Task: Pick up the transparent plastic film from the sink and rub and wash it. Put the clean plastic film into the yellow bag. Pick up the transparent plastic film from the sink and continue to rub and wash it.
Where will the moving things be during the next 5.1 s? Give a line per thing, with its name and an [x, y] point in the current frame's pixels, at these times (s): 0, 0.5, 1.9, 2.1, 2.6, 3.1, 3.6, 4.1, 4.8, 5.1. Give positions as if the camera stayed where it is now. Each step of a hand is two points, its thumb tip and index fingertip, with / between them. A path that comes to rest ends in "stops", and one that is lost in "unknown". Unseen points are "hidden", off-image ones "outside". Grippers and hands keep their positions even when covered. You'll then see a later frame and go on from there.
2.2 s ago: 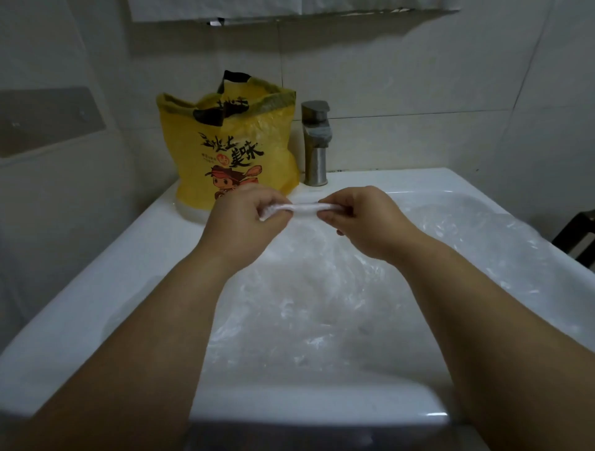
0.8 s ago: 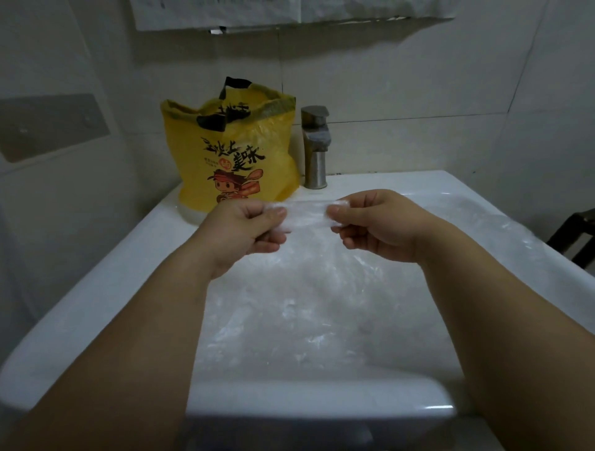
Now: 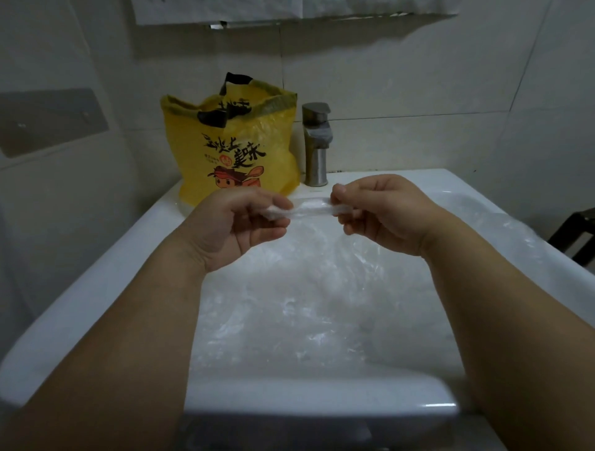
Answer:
transparent plastic film: [310, 209] [298, 198] [293, 199] [284, 176] [202, 44] hidden hidden hidden hidden hidden
yellow printed bag: [232, 150] [232, 150] [232, 150] [232, 150] [229, 132] [235, 149] [235, 149] [235, 149] [235, 149] [211, 157]
transparent plastic film: hidden hidden hidden hidden hidden hidden hidden [317, 221] [306, 214] [310, 218]
left hand: [285, 203]/[291, 207] [283, 186]/[278, 176] [265, 180]/[268, 178] [255, 158]/[258, 160] [176, 14]/[178, 9] [234, 67]/[243, 58] [316, 226]/[310, 212] [305, 212]/[305, 202] [280, 195]/[275, 201] [249, 193]/[252, 211]
right hand: [326, 195]/[324, 205] [321, 212]/[316, 215] [315, 213]/[311, 219] [312, 183]/[307, 189] [273, 75]/[269, 81] [295, 132]/[290, 140] [352, 273]/[353, 238] [333, 176]/[324, 182] [315, 183]/[327, 172] [318, 194]/[342, 151]

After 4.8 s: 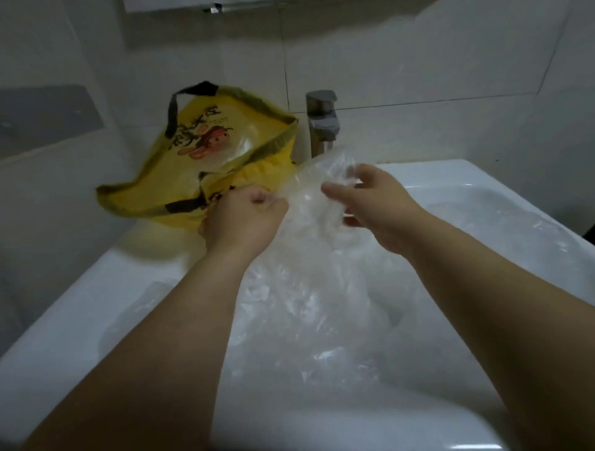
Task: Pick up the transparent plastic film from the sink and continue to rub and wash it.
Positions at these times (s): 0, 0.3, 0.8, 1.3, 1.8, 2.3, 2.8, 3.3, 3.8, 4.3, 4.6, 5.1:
yellow printed bag: [212, 166] [198, 154] [198, 131] [230, 133] [224, 131] [234, 134] stops
transparent plastic film: [311, 212] [317, 216] [341, 183] [341, 183] [341, 183] [341, 167] [324, 194] [331, 205] [338, 212] [332, 208] [335, 210] [330, 208]
left hand: [282, 193]/[278, 199] [249, 192]/[252, 212] [211, 162]/[166, 101] [242, 148]/[177, 133] [235, 152]/[164, 137] [339, 164]/[324, 166] [323, 204]/[309, 187] [317, 193]/[313, 202] [317, 177]/[335, 181] [330, 198]/[314, 204] [311, 168]/[300, 154] [309, 169]/[322, 181]
right hand: [320, 179]/[334, 167] [324, 191]/[350, 143] [239, 189]/[268, 149] [280, 153]/[289, 140] [317, 196]/[325, 172] [356, 161]/[349, 159] [337, 180]/[339, 191] [325, 168]/[333, 179] [318, 163]/[323, 170] [347, 194]/[339, 193] [352, 160]/[334, 172] [320, 158]/[349, 140]

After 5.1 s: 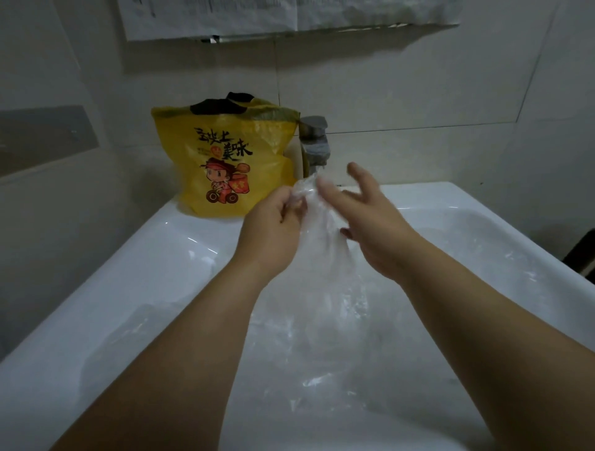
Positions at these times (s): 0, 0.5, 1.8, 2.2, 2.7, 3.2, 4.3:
transparent plastic film: [321, 231] [292, 230] [344, 227] [307, 233] [299, 224] [319, 212] [311, 229]
left hand: [300, 193]/[312, 205] [266, 179]/[269, 187] [312, 245]/[306, 254] [294, 204]/[296, 202] [260, 172]/[270, 182] [289, 205]/[287, 206] [268, 217]/[258, 194]
right hand: [310, 185]/[339, 165] [310, 235]/[335, 240] [383, 187]/[367, 189] [325, 202]/[321, 212] [340, 187]/[335, 212] [369, 182]/[352, 199] [363, 220]/[355, 198]

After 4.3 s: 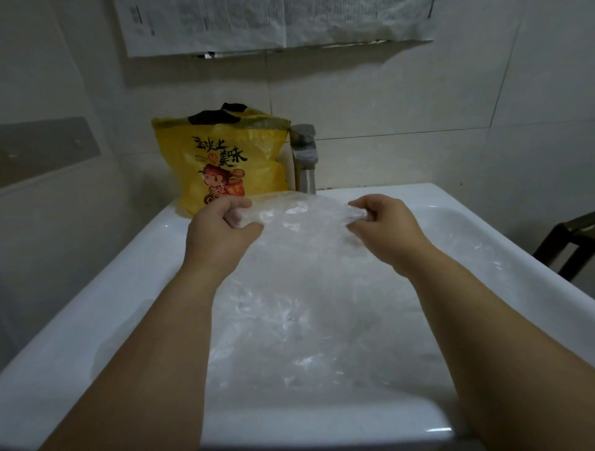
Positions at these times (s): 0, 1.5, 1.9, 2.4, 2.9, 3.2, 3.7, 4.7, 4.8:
transparent plastic film: [302, 228] [314, 212] [327, 208] [332, 185] [330, 213] [316, 247] [294, 252] [305, 213] [311, 213]
left hand: [262, 217]/[253, 196] [255, 203]/[240, 195] [296, 237]/[293, 232] [313, 228]/[311, 221] [315, 257]/[317, 254] [325, 256]/[325, 246] [297, 218]/[310, 219] [297, 239]/[313, 200] [299, 240]/[317, 200]
right hand: [349, 218]/[342, 199] [363, 172]/[363, 185] [365, 159]/[356, 171] [331, 178]/[321, 182] [342, 169]/[324, 181] [323, 189]/[301, 204] [310, 218]/[311, 196] [304, 204]/[309, 212] [304, 203]/[299, 210]

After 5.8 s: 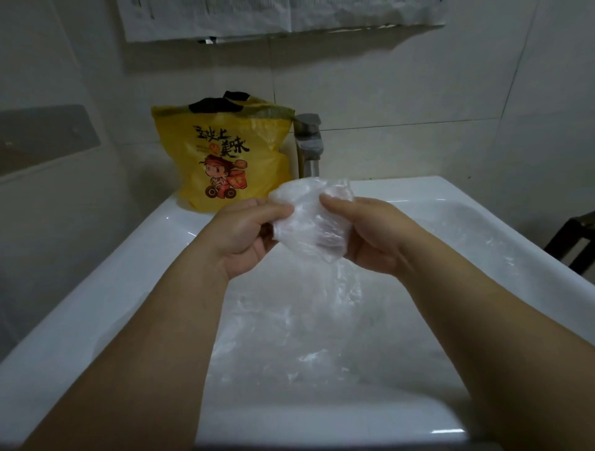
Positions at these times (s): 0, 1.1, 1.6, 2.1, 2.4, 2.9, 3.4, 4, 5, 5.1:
transparent plastic film: [312, 219] [320, 226] [310, 208] [311, 206] [319, 201] [318, 224] [314, 214] [320, 209] [309, 208] [306, 206]
left hand: [292, 209]/[295, 206] [290, 223]/[306, 221] [293, 207]/[279, 151] [298, 193]/[300, 192] [297, 204]/[304, 178] [308, 216]/[305, 205] [294, 192]/[286, 196] [295, 204]/[308, 185] [294, 185]/[306, 192] [301, 207]/[305, 204]
right hand: [318, 196]/[306, 201] [347, 219]/[334, 214] [328, 215]/[325, 198] [329, 194]/[319, 189] [334, 203]/[324, 194] [329, 219]/[315, 213] [325, 207]/[314, 210] [334, 213]/[321, 209] [318, 219]/[315, 187] [316, 219]/[315, 185]

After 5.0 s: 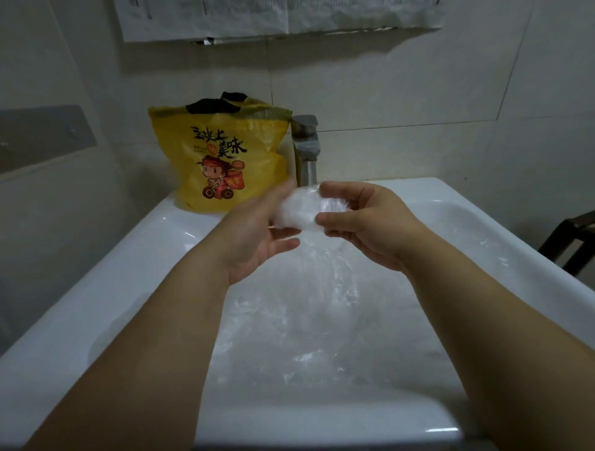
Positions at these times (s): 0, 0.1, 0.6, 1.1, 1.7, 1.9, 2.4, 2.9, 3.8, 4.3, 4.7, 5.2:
transparent plastic film: [306, 208] [303, 207] [312, 196] [313, 195] [313, 200] [310, 200] [311, 217] [299, 197] [282, 204] [298, 202] [305, 200] [312, 205]
left hand: [291, 186]/[303, 193] [298, 208]/[302, 205] [297, 177]/[306, 185] [288, 194]/[293, 180] [281, 202]/[311, 188] [288, 182]/[301, 184] [300, 220]/[301, 204] [281, 194]/[284, 193] [309, 195]/[337, 211] [283, 185]/[288, 193] [283, 189]/[270, 172] [297, 198]/[308, 193]
right hand: [315, 219]/[312, 188] [312, 219]/[312, 186] [330, 197]/[328, 180] [327, 210]/[322, 179] [328, 207]/[321, 189] [326, 215]/[319, 188] [327, 219]/[324, 190] [319, 204]/[316, 223] [297, 227]/[299, 250] [317, 207]/[306, 213] [326, 205]/[324, 188] [324, 189]/[314, 191]

